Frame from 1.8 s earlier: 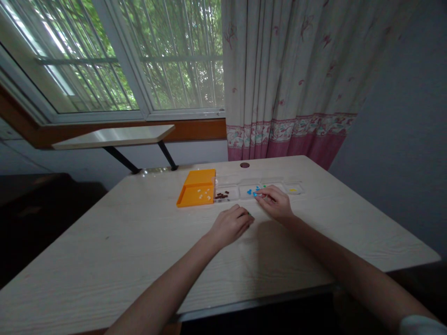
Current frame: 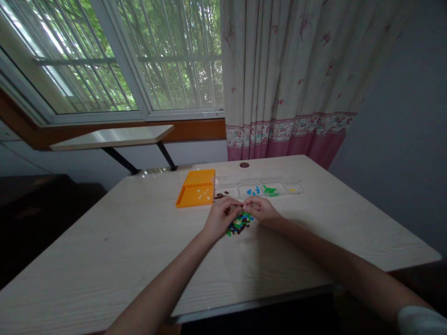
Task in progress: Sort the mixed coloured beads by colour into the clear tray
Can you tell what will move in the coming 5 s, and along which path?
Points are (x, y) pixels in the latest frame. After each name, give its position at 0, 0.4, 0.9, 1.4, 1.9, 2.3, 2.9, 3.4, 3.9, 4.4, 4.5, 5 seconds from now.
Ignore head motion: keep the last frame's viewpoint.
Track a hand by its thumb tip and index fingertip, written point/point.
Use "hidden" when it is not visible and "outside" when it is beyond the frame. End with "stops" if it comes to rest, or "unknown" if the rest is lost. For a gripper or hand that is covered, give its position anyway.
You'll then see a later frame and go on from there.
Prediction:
dark brown bead: (242, 205) (239, 202) (231, 196) (231, 196) (220, 191) hidden hidden hidden hidden hidden hidden hidden
yellow bead: hidden hidden hidden hidden hidden hidden hidden (243, 208) (245, 208) (254, 197) stops
left hand: (241, 209)/(243, 207) (236, 205)/(238, 203) (229, 199)/(230, 197) (229, 198)/(230, 197) (219, 193)/(219, 192) (222, 194)/(223, 193) (242, 208)/(243, 210) (241, 210)/(242, 210) (239, 209)/(242, 208) (233, 211)/(239, 209) (230, 211)/(237, 209) (229, 209)/(231, 208)
right hand: (244, 208)/(242, 209) (245, 208)/(244, 209) (250, 211)/(244, 211) (251, 210)/(249, 210) (251, 211)/(250, 210) (249, 209)/(247, 209) (246, 209)/(243, 208) (246, 210)/(244, 209) (247, 209)/(246, 209) (258, 200)/(256, 199) stops

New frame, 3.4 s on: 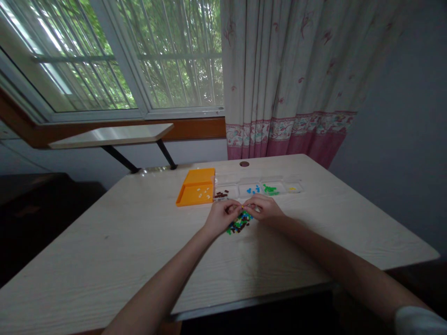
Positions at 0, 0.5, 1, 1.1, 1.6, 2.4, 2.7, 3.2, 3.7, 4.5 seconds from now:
yellow bead: (243, 207) (245, 207) (254, 195) (254, 195) (255, 196) (264, 186) (281, 179) hidden hidden hidden
left hand: (241, 208)/(242, 209) (239, 208)/(242, 206) (232, 210)/(238, 208) (230, 210)/(237, 207) (229, 208)/(231, 207) (226, 208)/(228, 207) (223, 210)/(227, 211) (225, 213)/(229, 216) (226, 214)/(229, 215) (242, 209)/(240, 211)
right hand: (246, 209)/(244, 208) (247, 208)/(246, 208) (258, 198)/(256, 198) (258, 199)/(256, 197) (259, 199)/(256, 198) (268, 190)/(266, 189) (284, 180)/(282, 179) (297, 181)/(297, 182) (253, 207)/(252, 207) (245, 212)/(242, 210)

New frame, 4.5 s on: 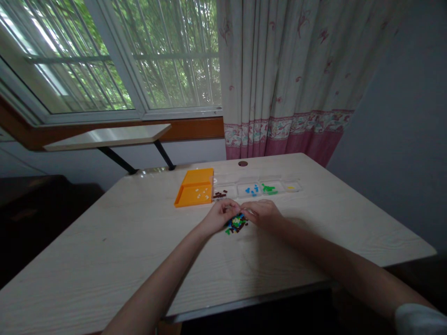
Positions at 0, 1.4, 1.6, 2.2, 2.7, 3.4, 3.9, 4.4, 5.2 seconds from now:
left hand: (241, 209)/(239, 211) (242, 209)/(240, 210) (241, 209)/(240, 210) (239, 206)/(240, 204) (242, 210)/(243, 206) (237, 209)/(236, 206) (206, 192)/(206, 193) (201, 192)/(203, 191) (241, 217)/(243, 213)
right hand: (244, 212)/(241, 209) (246, 208)/(245, 208) (249, 202)/(248, 202) (246, 204)/(245, 203) (242, 211)/(243, 210) (247, 205)/(247, 207) (253, 218)/(252, 215) (253, 216)/(250, 215) (247, 216)/(244, 212)

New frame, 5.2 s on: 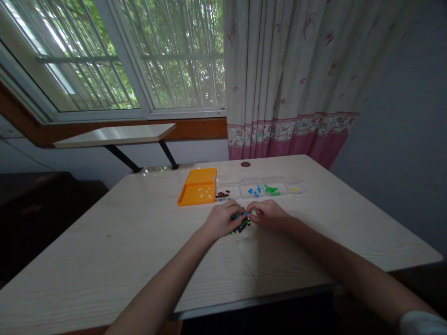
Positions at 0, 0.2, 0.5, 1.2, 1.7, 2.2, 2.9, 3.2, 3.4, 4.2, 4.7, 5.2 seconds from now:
blue bead: (246, 212) (245, 212) (245, 211) (257, 196) (256, 195) hidden hidden hidden hidden hidden hidden hidden
dark brown bead: hidden hidden hidden hidden hidden hidden hidden (245, 213) (245, 212) (233, 198) (230, 194) (230, 194)
left hand: (243, 217)/(245, 213) (243, 215)/(244, 213) (242, 214)/(244, 212) (246, 232)/(242, 228) (243, 229)/(246, 228) (242, 230)/(246, 228) (242, 230)/(245, 229) (242, 218)/(242, 216) (243, 218)/(243, 216) (232, 202)/(231, 199) (228, 200)/(227, 196) (228, 199)/(227, 196)
right hand: (250, 216)/(247, 213) (248, 216)/(246, 211) (248, 214)/(246, 210) (260, 199)/(258, 195) (259, 197)/(257, 194) (263, 189)/(261, 184) (254, 208)/(251, 208) (248, 212)/(246, 214) (246, 215)/(245, 216) (251, 216)/(251, 214) (254, 218)/(253, 216) (254, 218)/(252, 216)

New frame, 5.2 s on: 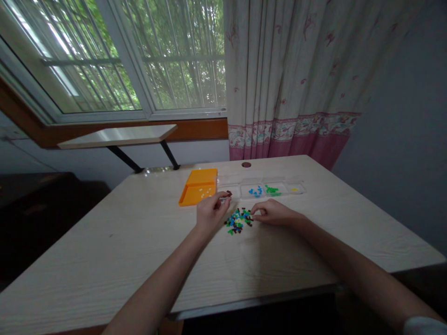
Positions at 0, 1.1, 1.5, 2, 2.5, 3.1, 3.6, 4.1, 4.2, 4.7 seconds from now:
green bead: hidden hidden (246, 211) (247, 211) (248, 207) (259, 196) (258, 196) (265, 188) (271, 185) hidden
left hand: (229, 200)/(227, 196) (237, 210)/(238, 207) (244, 214)/(246, 212) (244, 214)/(244, 211) (242, 211)/(242, 209) (231, 213)/(237, 211) (233, 215)/(240, 212) stops
right hand: (254, 219)/(252, 216) (250, 211)/(249, 210) (247, 213)/(246, 211) (248, 213)/(248, 211) (251, 208)/(250, 207) (260, 198)/(258, 196) (261, 198)/(258, 196) (268, 190)/(265, 188) (273, 186)/(271, 185) (280, 186)/(278, 185)

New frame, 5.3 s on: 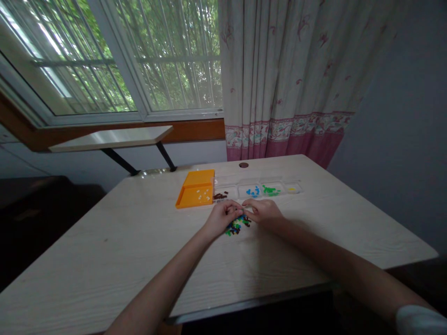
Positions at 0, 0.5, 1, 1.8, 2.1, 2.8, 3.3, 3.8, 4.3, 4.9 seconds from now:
green bead: hidden (243, 209) (247, 203) (252, 199) (253, 198) (268, 186) hidden hidden hidden hidden
yellow-orange bead: hidden hidden hidden hidden hidden hidden hidden (242, 209) (243, 209) (253, 196)
left hand: (243, 212)/(242, 211) (244, 210)/(242, 211) (233, 202)/(232, 203) (230, 215)/(233, 215) (230, 215)/(232, 216) (230, 215)/(230, 216) (237, 209)/(238, 210) (241, 208)/(241, 210) (241, 209)/(242, 210) (233, 209)/(239, 207)
right hand: (245, 212)/(243, 206) (243, 211)/(245, 207) (249, 206)/(249, 203) (253, 203)/(253, 198) (254, 201)/(254, 197) (270, 187)/(270, 186) (251, 202)/(250, 202) (244, 210)/(244, 209) (245, 210)/(244, 209) (256, 198)/(255, 196)

